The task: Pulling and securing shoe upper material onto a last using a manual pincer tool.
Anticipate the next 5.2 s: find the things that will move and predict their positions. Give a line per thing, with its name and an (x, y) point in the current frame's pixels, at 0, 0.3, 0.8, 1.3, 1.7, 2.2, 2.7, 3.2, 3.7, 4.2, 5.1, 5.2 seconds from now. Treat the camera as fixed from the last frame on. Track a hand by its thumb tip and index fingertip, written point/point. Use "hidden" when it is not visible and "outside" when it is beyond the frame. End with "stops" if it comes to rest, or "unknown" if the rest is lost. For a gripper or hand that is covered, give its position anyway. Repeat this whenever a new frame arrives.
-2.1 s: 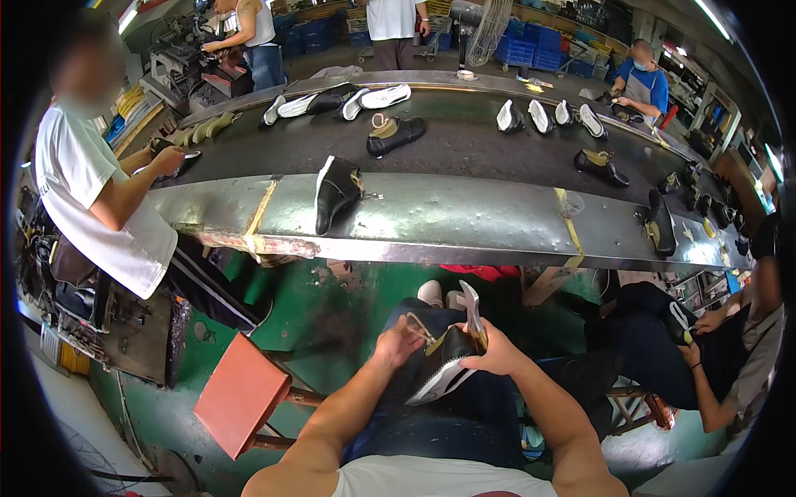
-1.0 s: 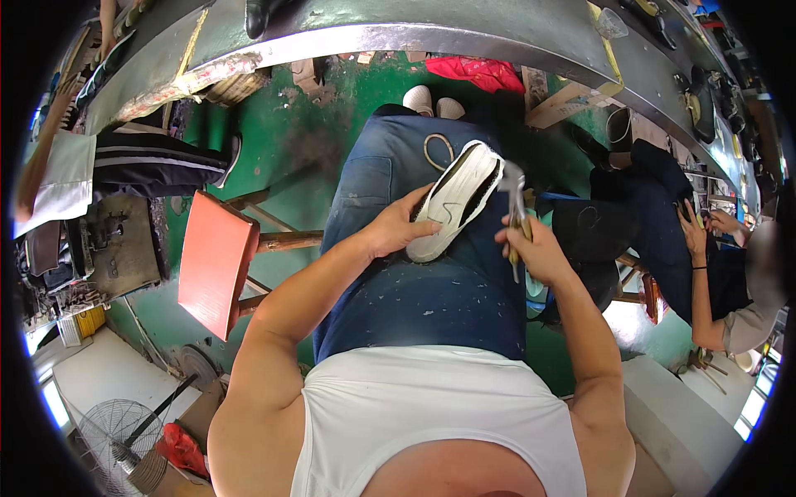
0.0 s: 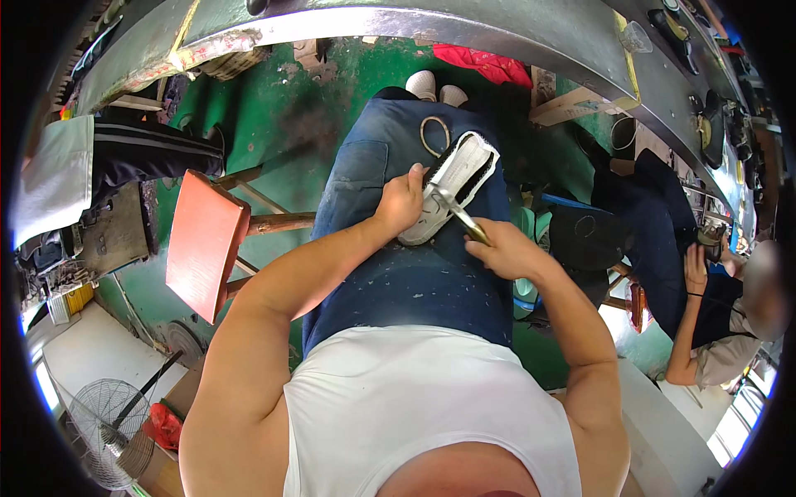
metal lasting pincers: (463, 216) (486, 202) (491, 184) (469, 199) (497, 213) (503, 212) (480, 211) (477, 194) (470, 204) (471, 170) (480, 238) (481, 240)
black shoe on last with white insole: (450, 189) (459, 192) (461, 191) (454, 188) (450, 172) (451, 189) (448, 195) (447, 199) (450, 189) (451, 191) (456, 194) (456, 194)
left hand: (417, 166)/(422, 170) (441, 185)/(448, 161) (448, 209)/(469, 172) (426, 233)/(420, 180) (413, 205)/(412, 155) (440, 142)/(452, 155) (434, 158)/(447, 161) (427, 169)/(436, 168) (452, 162)/(437, 153) (463, 170)/(438, 157) (463, 192)/(439, 159) (453, 204)/(433, 155)
right hand: (469, 248)/(474, 237) (490, 227)/(496, 214) (490, 197)/(499, 196) (472, 223)/(475, 224) (489, 234)/(485, 228) (505, 240)/(505, 233) (486, 235)/(489, 217) (490, 218)/(502, 221) (462, 223)/(460, 229) (480, 183)/(495, 188) (491, 256)/(497, 256) (492, 252)/(497, 254)

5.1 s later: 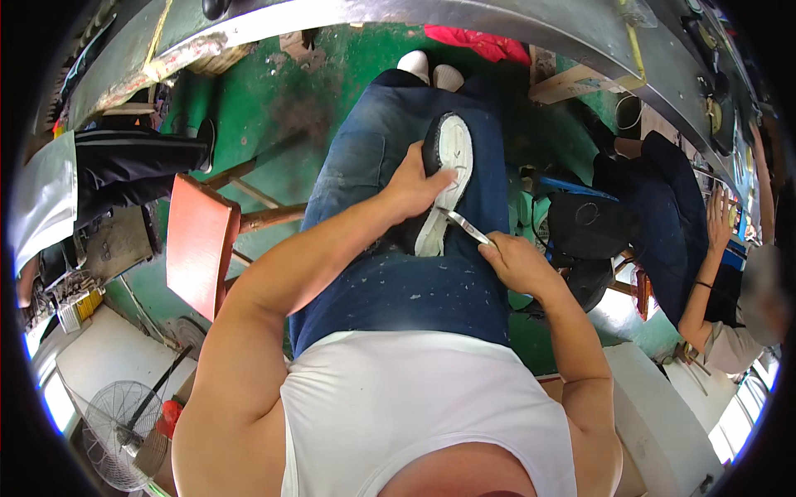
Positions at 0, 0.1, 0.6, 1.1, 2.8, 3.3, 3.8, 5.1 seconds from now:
metal lasting pincers: (470, 230) (471, 231) (465, 172) (457, 222) (481, 177) (478, 199) (489, 201) (445, 166)
black shoe on last with white insole: (443, 184) (443, 184) (437, 187) (436, 180) outside outside hidden hidden
black shoe on last with white insole: (216, 7) (216, 7) (216, 7) hidden outside hidden (414, 182) (396, 185)
left hand: (450, 181)/(425, 147) (440, 195)/(417, 143) (434, 201)/(405, 152) (428, 234)/(401, 166) outside (149, 44)/(178, 12) (395, 213)/(375, 173) (397, 130)/(400, 105)
right hand: (482, 249)/(489, 248) (482, 244)/(489, 245) (472, 190)/(483, 204) (463, 242)/(476, 244) (491, 177)/(472, 198) (488, 201)/(468, 219) (498, 204)/(474, 219) (442, 196)/(443, 196)

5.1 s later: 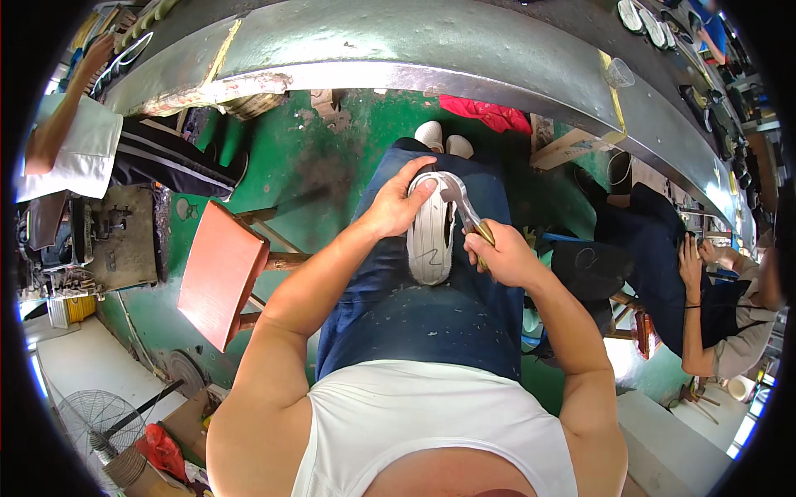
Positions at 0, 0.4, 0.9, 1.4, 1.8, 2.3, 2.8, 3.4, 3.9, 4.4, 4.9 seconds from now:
metal lasting pincers: (470, 216) (462, 217) (490, 246) (485, 247) (514, 239) (506, 224) (511, 223) (479, 234) (495, 234) (463, 244) (477, 240)
black shoe on last with white insole: (432, 229) (429, 230) (424, 209) (408, 221) (417, 224) (436, 230) (448, 232) (459, 230) (458, 230) (449, 231) (449, 223)
left hand: (433, 184)/(435, 163) (430, 184)/(436, 163) (404, 159)/(414, 132) (366, 156)/(413, 136) (379, 166)/(424, 141) (463, 188)/(456, 192) (442, 218)/(452, 211) (450, 256)/(437, 211) (451, 258)/(434, 212) (418, 207)/(436, 217) (426, 205)/(430, 207)
right hand: (468, 240)/(467, 242) (465, 241)/(469, 228) (492, 278)/(485, 269) (507, 276)/(488, 274) (524, 264)/(509, 262) (495, 236)/(490, 239) (493, 243)/(497, 238) (511, 255)/(501, 225) (520, 262)/(506, 234) (479, 266)/(484, 256) (497, 257)/(494, 230)

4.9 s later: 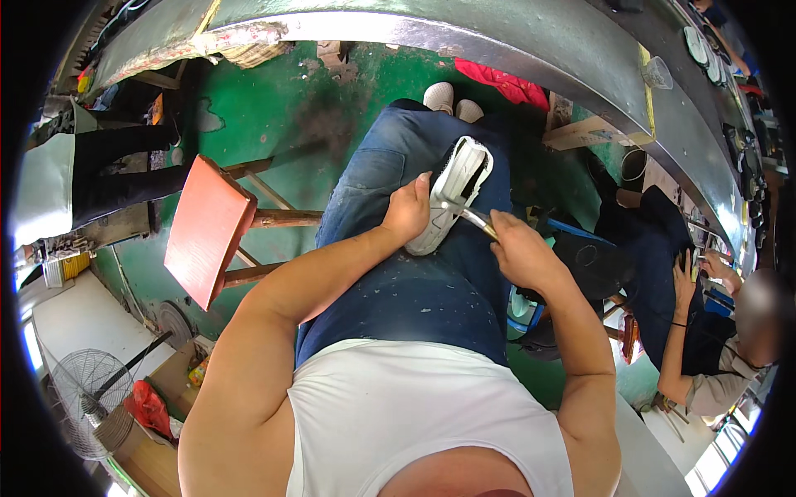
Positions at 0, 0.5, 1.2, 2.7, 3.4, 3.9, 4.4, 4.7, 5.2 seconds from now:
metal lasting pincers: (475, 220) (492, 192) (472, 197) (451, 199) (513, 231) (484, 218) (487, 217) (477, 214) (488, 229)
black shoe on last with white insole: (448, 196) (448, 196) (453, 201) (421, 187) (450, 208) (453, 211) (455, 215) (447, 216) (457, 210)
left hand: (424, 175)/(429, 176) (443, 196)/(453, 164) (432, 206)/(419, 185) (382, 221)/(386, 179) (464, 143)/(471, 163) (439, 179)/(446, 174) (443, 186)/(451, 181) (430, 186)/(441, 182) (468, 189)/(456, 172)
right hand: (494, 242)/(495, 212) (505, 220)/(505, 215) (475, 217)/(480, 224) (456, 221)/(455, 231) (506, 258)/(504, 249) (499, 245)/(506, 216) (505, 247)/(512, 237) (488, 238)/(499, 236) (484, 247)/(475, 248)

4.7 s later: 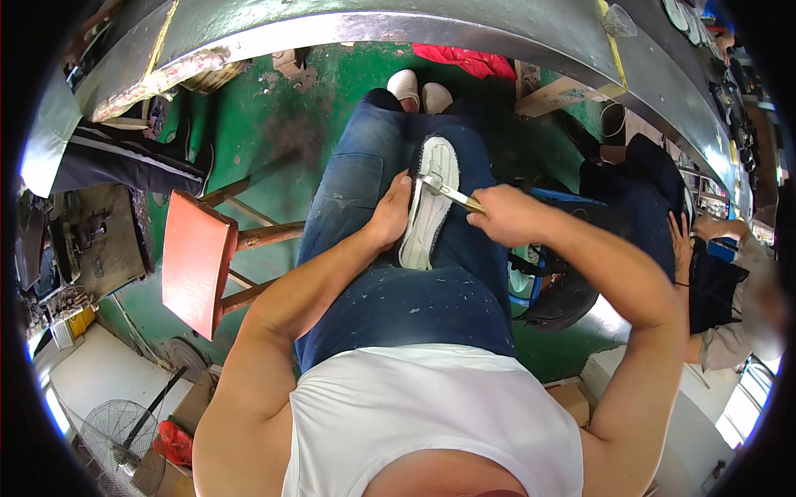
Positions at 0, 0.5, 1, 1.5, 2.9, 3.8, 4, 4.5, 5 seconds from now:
metal lasting pincers: (455, 196) (463, 217) (468, 168) (460, 232) (494, 200) (474, 233) stops
black shoe on last with white insole: (428, 203) (436, 195) (433, 200) (439, 193) (464, 186) (476, 43) (476, 48) (493, 42) (497, 26)
left hand: (405, 176)/(416, 170) (443, 173)/(430, 157) (447, 181)/(424, 163) (453, 176)/(435, 162) (473, 161)/(452, 154) (428, 8)/(495, 24) (430, 10)/(496, 26) (441, 12)/(496, 16) (444, 6)/(494, 16)
right hand: (471, 219)/(482, 216) (469, 229)/(461, 231) (479, 185)/(488, 192) (483, 249)/(493, 255) (517, 227)/(506, 241) (531, 230)/(538, 209) (541, 213)/(550, 186) (508, 120)/(519, 19) (514, 100)/(496, 1)

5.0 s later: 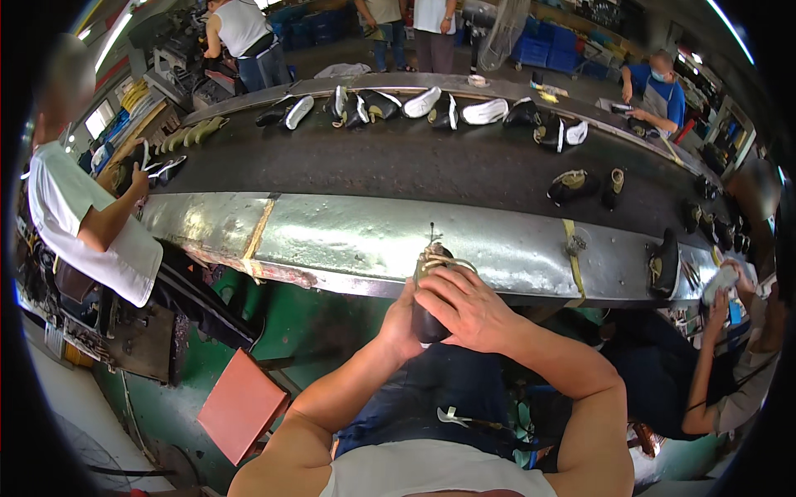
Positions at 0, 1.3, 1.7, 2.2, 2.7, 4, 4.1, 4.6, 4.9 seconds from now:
metal lasting pincers: (470, 422) (470, 422) hidden hidden hidden (437, 418) (439, 415) (464, 392) (452, 364)
black shoe on last with white insole: (433, 296) (543, 166) (541, 173) stops
black shoe on last with white insole: (379, 104) (379, 104) (381, 101) (389, 107) (384, 103) (286, 221) stops
black shoe on last with white insole: (422, 102) (422, 102) (422, 102) (422, 102) (422, 102) (338, 228) (333, 231) (400, 388) (402, 392)
left hand: (410, 278)/(443, 277) (434, 156)/(429, 159) (424, 111)/(402, 94) (397, 126)/(389, 122) (415, 113)/(397, 114) (364, 201)/(345, 185) (363, 203)/(348, 184) (402, 362)/(396, 326) (395, 381)/(406, 337)
right hand: (442, 340)/(417, 296) (514, 184)/(519, 178) (498, 190)/(500, 186) (495, 191)/(498, 187) (491, 194)/(494, 192) (450, 430)/(455, 420) (450, 430)/(456, 420) (463, 423)/(455, 413) (427, 402)/(440, 386)

